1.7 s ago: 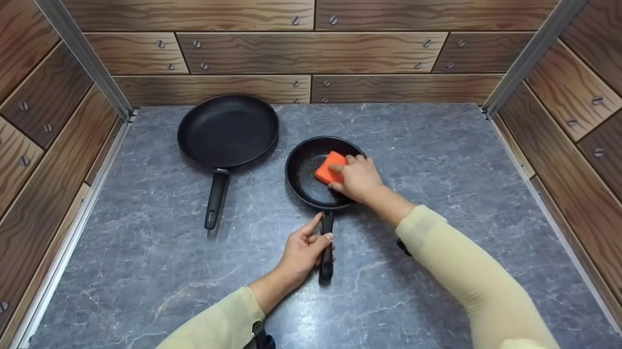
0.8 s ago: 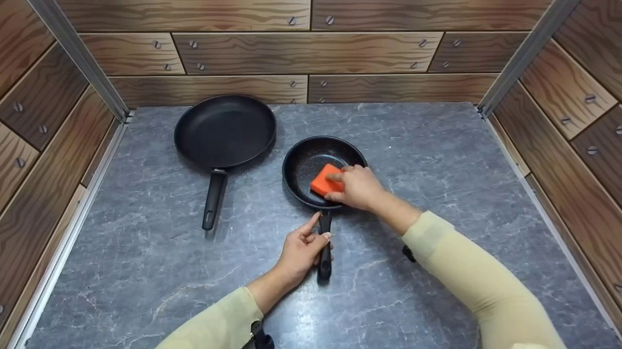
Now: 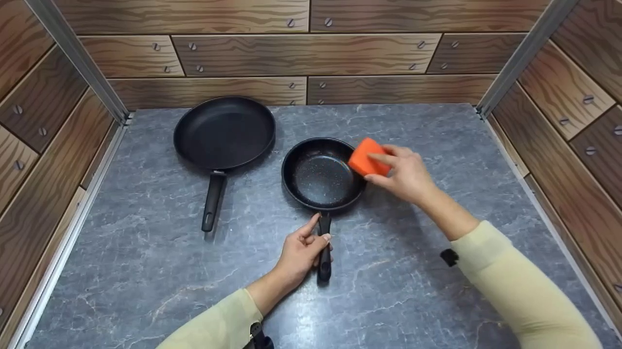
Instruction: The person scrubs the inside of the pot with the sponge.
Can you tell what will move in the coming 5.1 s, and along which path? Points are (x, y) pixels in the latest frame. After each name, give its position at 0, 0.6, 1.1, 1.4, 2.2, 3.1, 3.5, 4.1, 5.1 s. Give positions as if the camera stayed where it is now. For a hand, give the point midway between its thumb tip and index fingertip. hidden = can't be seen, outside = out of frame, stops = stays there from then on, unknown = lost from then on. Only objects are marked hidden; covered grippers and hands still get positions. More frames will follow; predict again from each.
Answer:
orange sponge: (369, 159) (408, 167) (413, 178) (412, 181) (414, 182) stops
left hand: (333, 227) (333, 228) (333, 228) (333, 228) (333, 228) (333, 227) (326, 229) (307, 213) (320, 215)
right hand: (375, 171) (411, 178) (416, 188) (416, 190) (417, 191) (400, 191) (381, 198) (364, 208) (361, 212)

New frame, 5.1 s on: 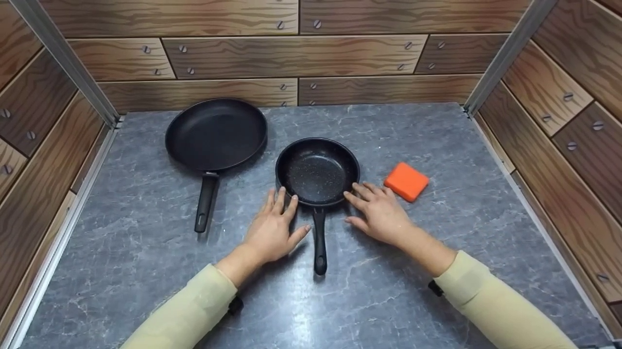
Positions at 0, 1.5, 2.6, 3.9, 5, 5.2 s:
small black speckled frying pan: (318, 174) (349, 142) (355, 132) stops
left hand: (313, 214) (343, 177) (350, 165) (296, 147) (200, 172) (200, 176)
right hand: (353, 210) (384, 169) (391, 156) (360, 148) (262, 169) (257, 170)

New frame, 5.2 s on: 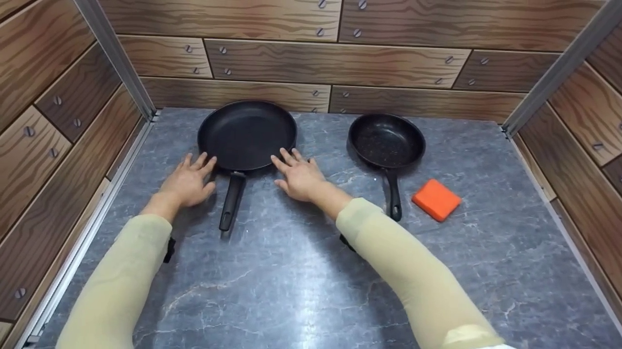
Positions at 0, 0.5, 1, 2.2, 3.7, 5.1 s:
large black frying pan: (247, 138) (247, 137) (250, 139) (272, 152) (298, 175) (301, 180)
left hand: (228, 175) (229, 176) (233, 178) (254, 196) (280, 223) (284, 229)

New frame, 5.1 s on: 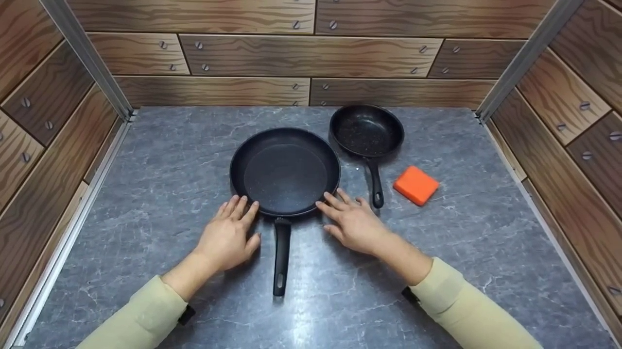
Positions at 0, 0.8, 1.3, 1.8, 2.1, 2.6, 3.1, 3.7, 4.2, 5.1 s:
orange sponge: (416, 185) (416, 185) (416, 185) (413, 184) (414, 184) (414, 184) (414, 184) (414, 184) (418, 169) (335, 171)
left hand: (270, 221) (271, 216) (273, 218) (279, 227) (285, 228) (291, 227) stops

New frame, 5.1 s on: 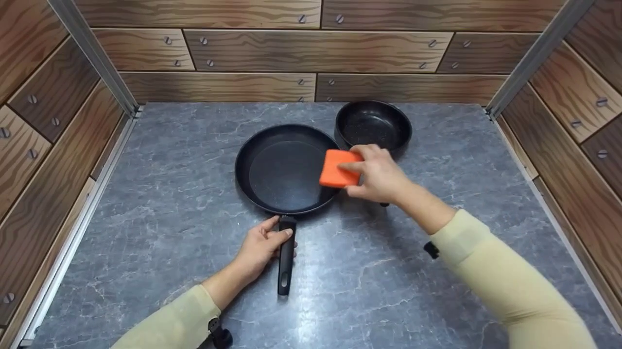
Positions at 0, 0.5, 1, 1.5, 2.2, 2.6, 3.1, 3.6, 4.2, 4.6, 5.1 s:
orange sponge: (341, 169) (327, 183) (322, 187) (317, 191) (308, 195) (305, 196) (304, 196) (301, 197) (293, 199) (286, 199) (278, 198)
right hand: (351, 182) (336, 193) (331, 197) (328, 200) (319, 204) (316, 205) (315, 205) (312, 206) (304, 207) (298, 208) (290, 207)

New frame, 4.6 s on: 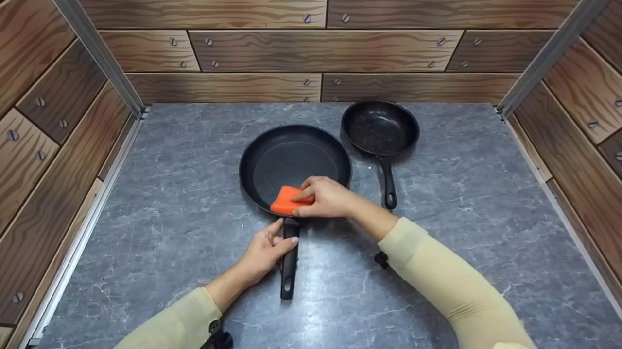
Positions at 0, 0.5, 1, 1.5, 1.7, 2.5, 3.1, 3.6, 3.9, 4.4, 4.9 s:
orange sponge: (291, 202) (283, 201) (271, 198) (262, 191) (259, 188) (253, 173) (253, 166) (253, 167) (252, 167) (254, 165) (257, 160)
right hand: (302, 210) (294, 209) (283, 207) (273, 201) (270, 199) (263, 182) (263, 178) (264, 181) (264, 180) (265, 177) (270, 171)

